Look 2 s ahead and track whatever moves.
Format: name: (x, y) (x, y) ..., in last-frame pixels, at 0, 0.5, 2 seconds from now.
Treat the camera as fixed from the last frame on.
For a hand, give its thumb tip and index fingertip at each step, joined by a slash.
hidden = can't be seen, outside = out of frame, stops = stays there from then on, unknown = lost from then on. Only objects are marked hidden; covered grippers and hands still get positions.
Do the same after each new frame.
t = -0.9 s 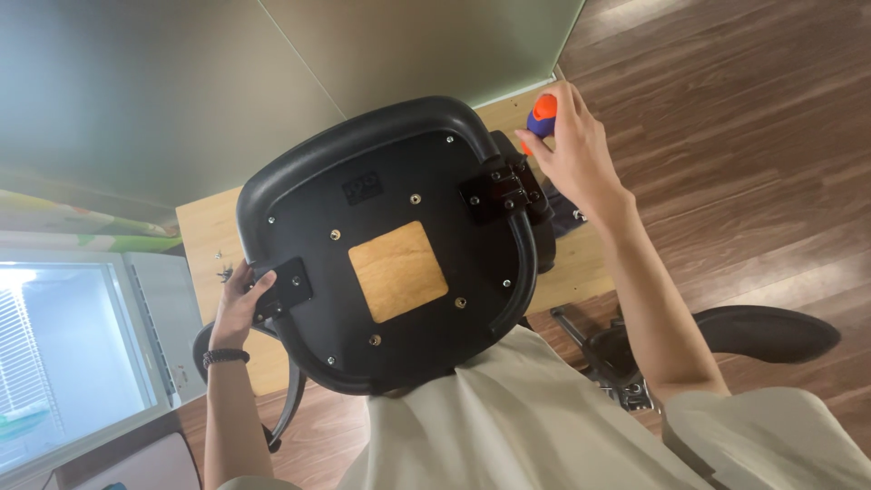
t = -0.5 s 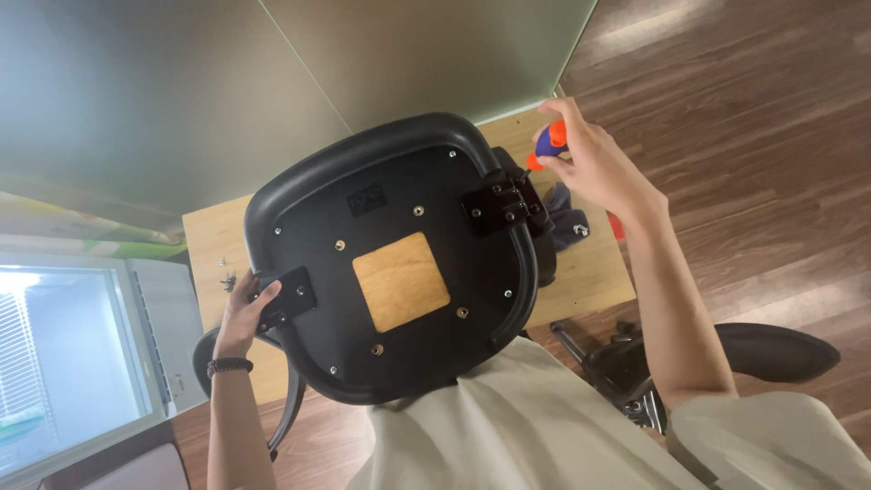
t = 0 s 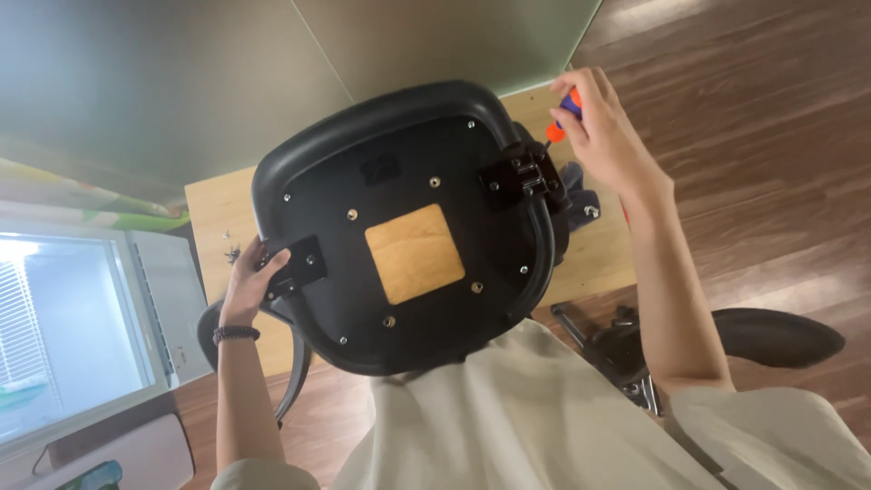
orange and blue screwdriver: (565, 116) (549, 90) (568, 89)
left hand: (287, 254)/(280, 234) (291, 244)/(283, 223) (313, 241)/(297, 218)
right hand: (553, 109)/(562, 90) (545, 90)/(548, 49) (579, 71)/(575, 48)

